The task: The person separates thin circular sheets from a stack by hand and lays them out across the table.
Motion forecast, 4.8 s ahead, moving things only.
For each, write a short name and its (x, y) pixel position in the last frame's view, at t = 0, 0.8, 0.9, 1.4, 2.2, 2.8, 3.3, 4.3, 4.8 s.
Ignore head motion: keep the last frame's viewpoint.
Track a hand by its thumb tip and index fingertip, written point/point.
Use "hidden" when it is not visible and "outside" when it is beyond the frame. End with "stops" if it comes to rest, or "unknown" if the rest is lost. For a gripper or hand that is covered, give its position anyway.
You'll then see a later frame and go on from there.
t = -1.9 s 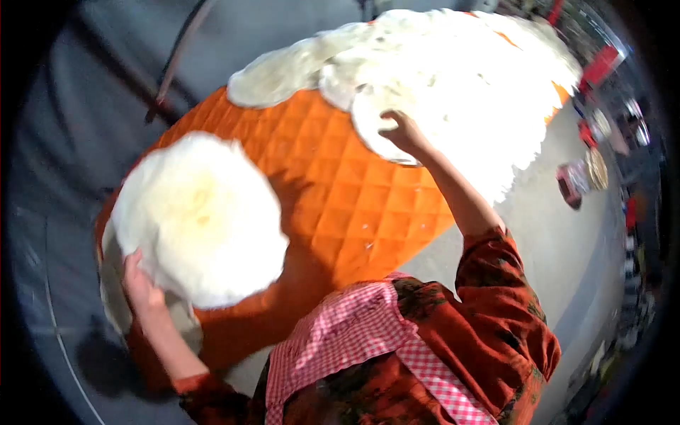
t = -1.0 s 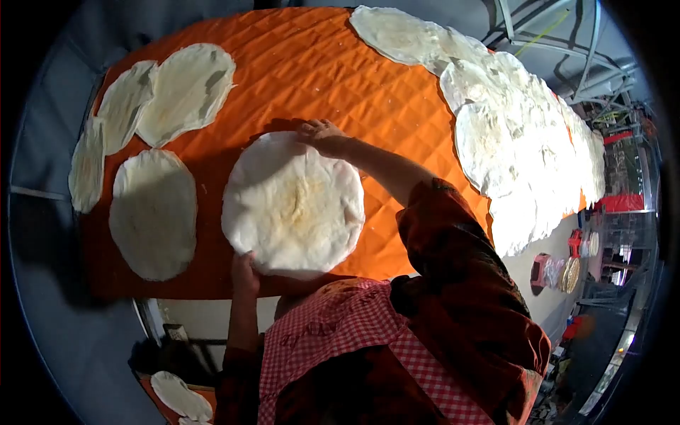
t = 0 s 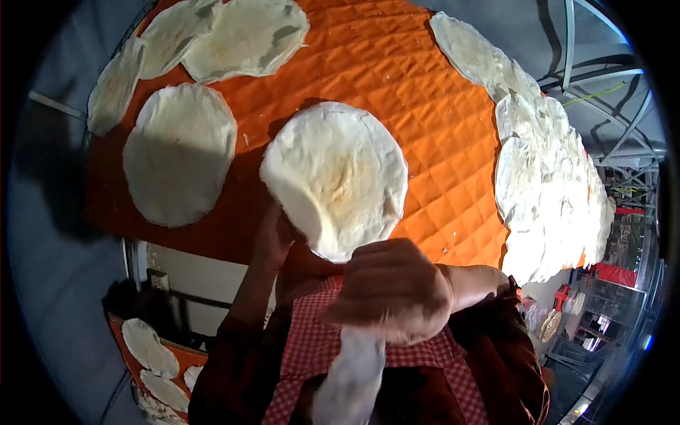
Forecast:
thin round white sheet stack: (335, 181) (341, 181) (341, 182) (290, 178) (313, 184) (388, 143) (500, 114) stops
thin round white sheet: hidden hidden hidden (395, 172) (499, 237) stops
thin round white sheet stack: (246, 38) (246, 38) (246, 38) (246, 38) (246, 38) (246, 38) (246, 38) (255, 11) (266, 135)
left hand: (276, 202)/(292, 197) (294, 199)/(308, 191) (296, 196)/(307, 189) (245, 185)/(257, 182) (267, 161)/(277, 152) (339, 121)/(350, 123) (322, 148)/(315, 142) (316, 148)/(310, 140) (201, 155)/(231, 147)
right hand: (361, 334)/(335, 320) (305, 213)/(315, 191) (307, 208)/(311, 195) (466, 202)/(457, 195) (526, 265)/(529, 263) (435, 124)/(436, 114) (538, 144)/(543, 142) outside (227, 190)/(234, 156)

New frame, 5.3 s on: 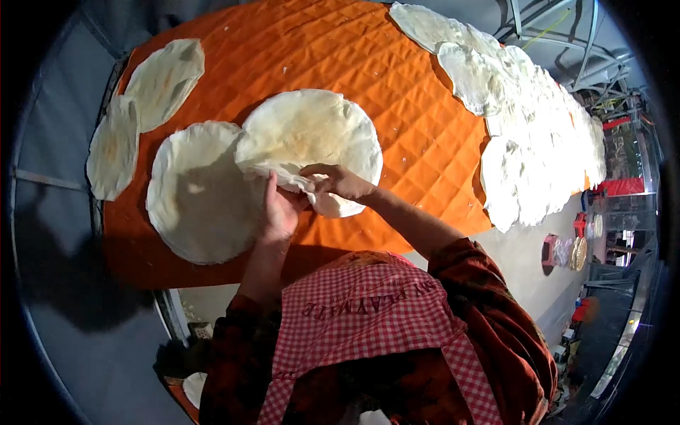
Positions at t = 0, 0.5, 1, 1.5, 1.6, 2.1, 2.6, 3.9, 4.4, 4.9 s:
thin round white sheet stack: (310, 147) (316, 146) (286, 181) (305, 179) (313, 177) stops
thin round white sheet: hidden hidden (326, 114) (422, 80) (411, 33) (322, 184) (334, 161) (461, 180) (464, 199) (464, 199)
thin round white sheet: hidden hidden hidden hidden hidden hidden hidden (293, 187) (302, 187) (276, 184)
left hand: (266, 173)/(291, 165) (284, 179)/(295, 175) (262, 215)/(260, 206) (246, 217)/(231, 210) (249, 207)/(229, 199) (276, 186)/(299, 172) (290, 185)/(302, 181) (233, 229)/(236, 223) (246, 187)/(243, 190) (212, 209)/(214, 208)
right hand: (312, 189)/(303, 175) (307, 188)/(306, 175) (367, 98)/(362, 104) (412, 30)/(407, 28) (392, 42)/(384, 38) (363, 179)/(356, 177) (380, 226)/(367, 201) (520, 194)/(519, 191) (324, 253)/(316, 215) (330, 194)/(323, 190)

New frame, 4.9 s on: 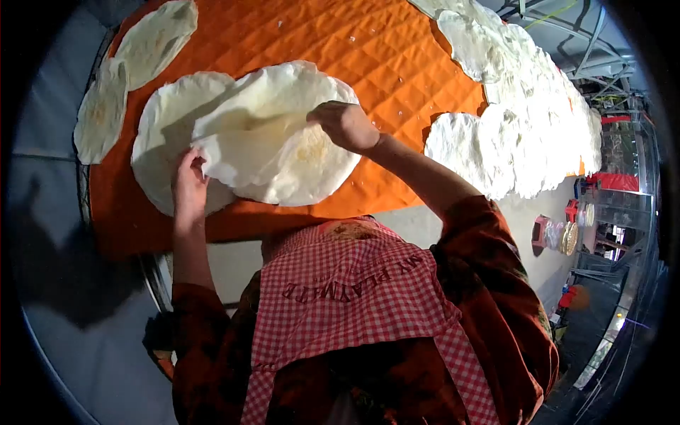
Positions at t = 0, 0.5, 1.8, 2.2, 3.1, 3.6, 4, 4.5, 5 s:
thin round white sheet stack: (310, 159) hidden (303, 176) (296, 168) (235, 155) (222, 200) (234, 210) (242, 216) (270, 220)
thin round white sheet: (266, 125) (287, 138) hidden hidden outside (361, 97) (365, 99) (365, 100) (371, 99)
left hand: (197, 155)/(199, 154) (250, 221)/(257, 217) (261, 190)/(270, 176) (288, 196)/(276, 175) (162, 162)/(158, 151) (159, 225)/(153, 208) (183, 219)/(179, 205) (176, 222)/(177, 206) (205, 224)/(200, 206)
right hand: (323, 136)/(315, 131) (338, 188)/(324, 174) (297, 220)/(288, 198) (297, 207)/(286, 196) outside (339, 166)/(340, 145) (381, 145)/(380, 133) (367, 153)/(362, 145) (370, 153)/(366, 144)

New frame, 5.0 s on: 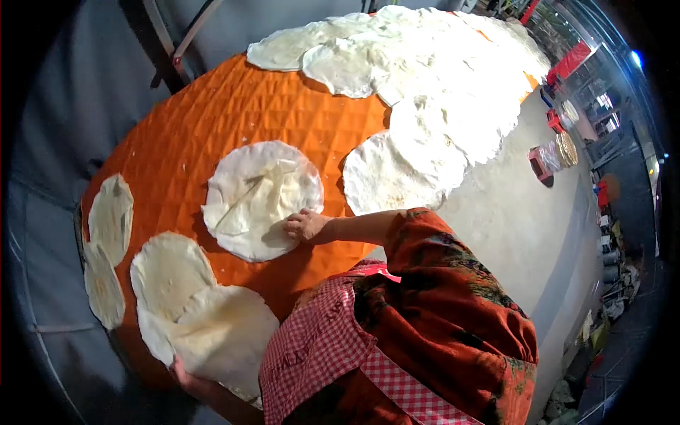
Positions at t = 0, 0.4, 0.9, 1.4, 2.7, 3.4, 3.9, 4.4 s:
thin round white sheet stack: (218, 340) (205, 333) (200, 316) (175, 226) (287, 84) stops
thin round white sheet: (263, 200) (265, 167) (346, 82) (358, 99) hidden hidden hidden hidden
thin round white sheet stack: (172, 276) (172, 276) (172, 276) (172, 276) (172, 276) (135, 275) (165, 278) (171, 265)
left hand: (178, 357)/(176, 346) (171, 347)/(173, 333) (160, 328)/(156, 313) (104, 250)/(107, 234) (243, 278)/(237, 278) (175, 319)/(181, 314) (151, 311)/(159, 290) (155, 306)/(172, 284)
right hand: (297, 237)/(289, 233) (228, 137)/(230, 135) (401, 72)/(402, 69) (336, 130)/(334, 121) (286, 124)/(281, 124) (115, 251)/(114, 245) (212, 296)/(195, 283) (207, 310)/(187, 289)

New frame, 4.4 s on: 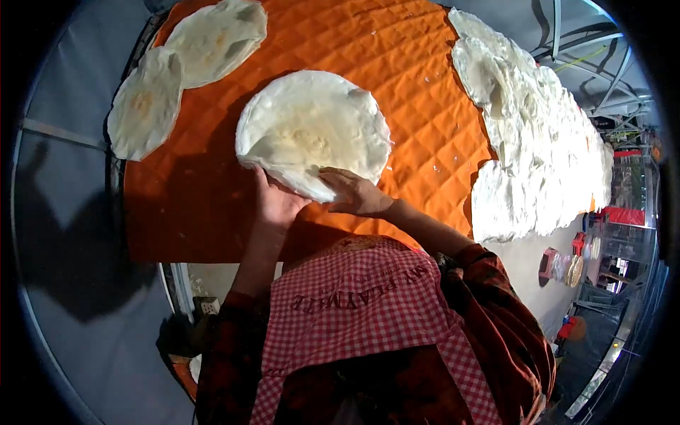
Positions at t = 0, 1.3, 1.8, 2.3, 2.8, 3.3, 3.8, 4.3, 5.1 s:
thin round white sheet stack: (313, 135) (327, 133) (330, 132) (329, 134) (326, 132) (278, 179) (288, 178) (301, 159) (252, 188)
thin round white sheet: hidden hidden hidden hidden hidden (386, 98) (389, 16) (468, 16) (407, 43)
left hand: (254, 167)/(292, 154) (309, 183)/(306, 176) (310, 183)/(306, 173) (312, 181)/(306, 170) (312, 193)/(300, 176) (221, 220)/(216, 207) (230, 227)/(229, 218) (260, 192)/(261, 190) (213, 231)/(229, 212)
right hand: (331, 211)/(322, 174) (342, 184)/(332, 175) (334, 192)/(326, 176) (328, 184)/(323, 179) (324, 190)/(324, 187) (421, 69)/(421, 72) outside (478, 51)/(481, 54) (258, 215)/(260, 212)

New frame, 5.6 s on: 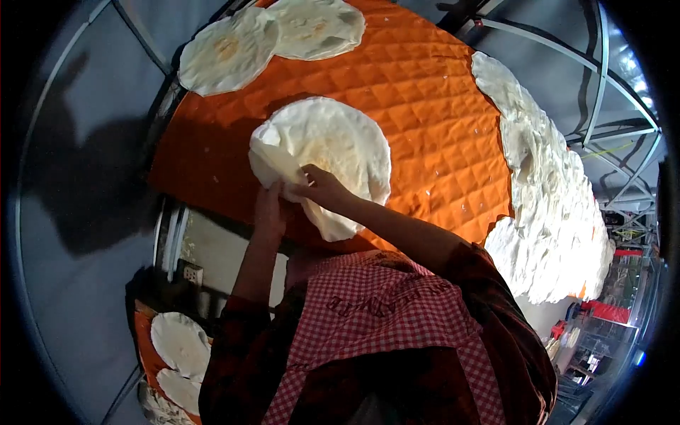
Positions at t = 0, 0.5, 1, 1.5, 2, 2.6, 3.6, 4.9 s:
thin round white sheet stack: (322, 165) (327, 171) (329, 185) (331, 183) (339, 182) (343, 180) (248, 155) (329, 138)
thin round white sheet: hidden hidden hidden hidden hidden hidden (469, 229) (481, 237)
left hand: (279, 180)/(283, 173) (281, 189)/(282, 182) (272, 190)/(278, 181) (285, 190)/(288, 181) (296, 184)/(305, 175) (300, 198)/(300, 183) (188, 166)/(199, 161) (268, 157)/(279, 155)
right hand: (296, 187)/(301, 185) (305, 188)/(302, 191) (311, 232)/(313, 225) (313, 198)/(310, 199) (329, 204)/(323, 201) (340, 191)/(342, 187) (509, 229)/(508, 227) (281, 186)/(289, 156)

